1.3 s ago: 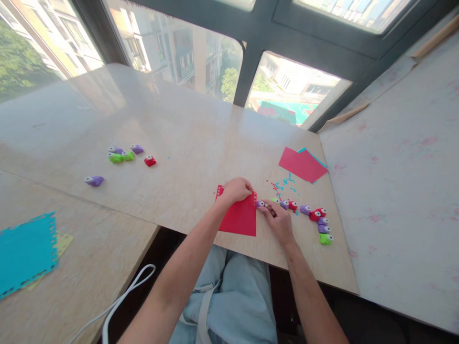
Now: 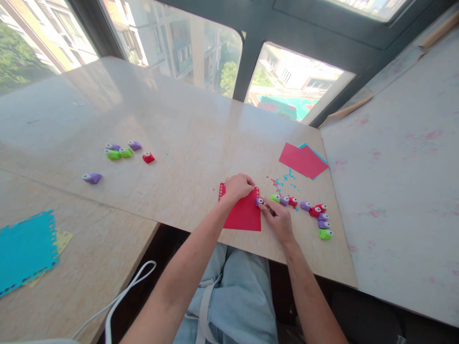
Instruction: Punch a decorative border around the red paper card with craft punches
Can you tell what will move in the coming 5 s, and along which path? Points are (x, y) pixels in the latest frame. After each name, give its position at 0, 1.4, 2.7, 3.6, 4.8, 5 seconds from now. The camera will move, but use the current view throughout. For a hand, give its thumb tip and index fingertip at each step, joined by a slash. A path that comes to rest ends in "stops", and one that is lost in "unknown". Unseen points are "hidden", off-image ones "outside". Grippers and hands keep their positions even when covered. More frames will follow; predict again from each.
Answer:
left hand: (251, 188)/(253, 188) (251, 188)/(253, 188) (238, 188)/(240, 182) (237, 199)/(236, 188) stops
right hand: (262, 205)/(259, 198) (261, 208)/(259, 200) (262, 208)/(262, 199) (265, 201)/(266, 210) (259, 199)/(270, 214) (259, 199)/(273, 214)

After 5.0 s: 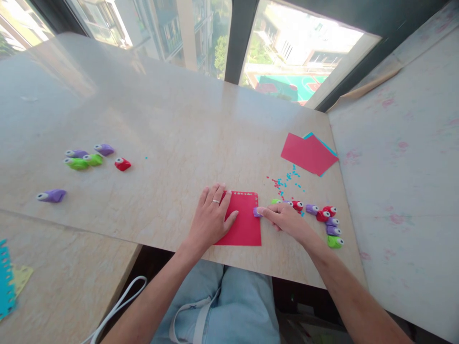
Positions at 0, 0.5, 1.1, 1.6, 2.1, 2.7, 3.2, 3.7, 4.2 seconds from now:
purple craft punch: (257, 212) (257, 212) (260, 213) (260, 214) (271, 218) (305, 225) stops
left hand: (235, 211)/(231, 193) (235, 210)/(231, 192) (235, 210)/(231, 193) (234, 210)/(231, 193) (233, 210)/(231, 194) (232, 209)/(231, 194) (227, 207)/(228, 194) (144, 185)/(142, 175) (127, 170)/(111, 159)
right hand: (259, 208)/(276, 225) (259, 207)/(275, 224) (265, 208)/(269, 228) (262, 219)/(264, 208) (269, 223)/(269, 213) (304, 230)/(306, 218) (302, 231)/(299, 223) (298, 232)/(297, 223) (297, 232)/(297, 223)

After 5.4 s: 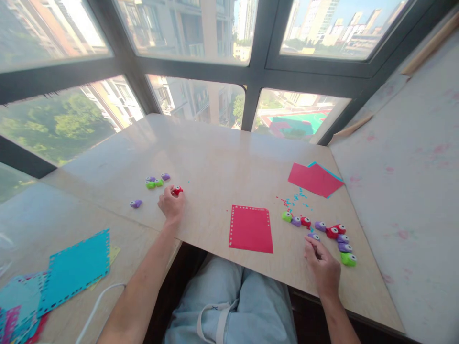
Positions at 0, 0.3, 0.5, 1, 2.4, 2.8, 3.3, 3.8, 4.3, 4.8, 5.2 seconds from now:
green craft punch: (159, 183) (159, 183) (159, 183) (163, 185) (166, 184) (165, 185) (162, 194) (223, 215) (271, 246) (275, 242) (277, 242)
right hand: (308, 243)/(306, 239) (308, 243)/(307, 239) (308, 243)/(306, 239) (307, 244)/(308, 240) (306, 243)/(307, 240) (306, 244)/(307, 240) (307, 245)/(307, 239) (298, 249)/(294, 242) (278, 250)/(271, 238) (277, 250)/(274, 234) (277, 249)/(275, 237)

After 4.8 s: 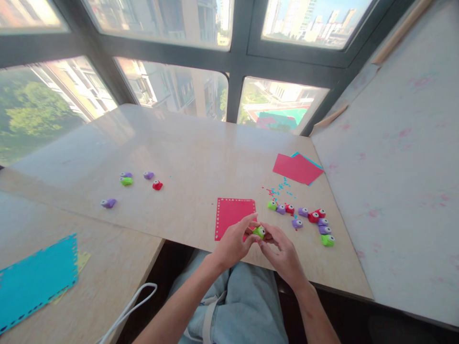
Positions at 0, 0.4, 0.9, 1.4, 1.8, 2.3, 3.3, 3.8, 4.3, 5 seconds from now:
green craft punch: (260, 231) (261, 231) (266, 222) (262, 217) (261, 217) (261, 214) (257, 215) stops
left hand: (256, 237)/(258, 214) (255, 239)/(260, 218) (251, 211)/(253, 202) (253, 204)/(252, 203) (252, 202)/(251, 201) stops
right hand: (261, 239)/(258, 224) (262, 237)/(260, 227) (268, 226)/(266, 220) (265, 220)/(261, 214) (264, 220)/(261, 213) (262, 218)/(262, 211) (261, 218)/(258, 210) stops

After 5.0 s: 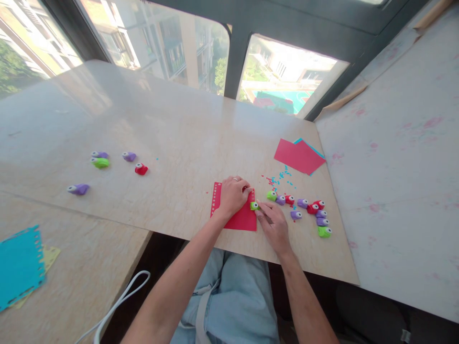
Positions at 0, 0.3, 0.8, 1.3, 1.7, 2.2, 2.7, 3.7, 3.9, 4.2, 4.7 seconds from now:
green craft punch: (255, 205) (255, 206) (254, 207) (254, 207) (254, 208) (255, 207) (255, 206) (266, 208) (280, 212) (285, 212) (284, 213)
right hand: (259, 211)/(255, 201) (259, 211)/(255, 201) (260, 203)/(262, 208) (255, 202)/(267, 211) (254, 201)/(268, 214) (255, 202)/(269, 213) (255, 203)/(268, 213) (263, 211)/(265, 203) (277, 215)/(281, 206) (284, 215)/(288, 208) (265, 218)/(261, 215)

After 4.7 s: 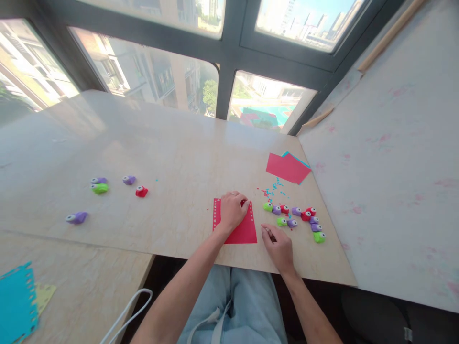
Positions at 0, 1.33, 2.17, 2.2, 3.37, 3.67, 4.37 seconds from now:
purple craft punch: (129, 180) (129, 180) (129, 180) (129, 180) (129, 180) (129, 180) (117, 191)
left hand: (248, 201)/(247, 203) (243, 205)/(248, 207) (240, 204)/(248, 203) (238, 203)/(247, 201) (140, 189)/(129, 183) (125, 185)/(119, 178) (122, 194)/(111, 187)
right hand: (264, 229)/(261, 226) (255, 233)/(249, 233) (253, 237)/(250, 234) (253, 237)/(250, 234) (255, 237)/(253, 233) (255, 235)/(253, 233) (258, 232)/(253, 231)

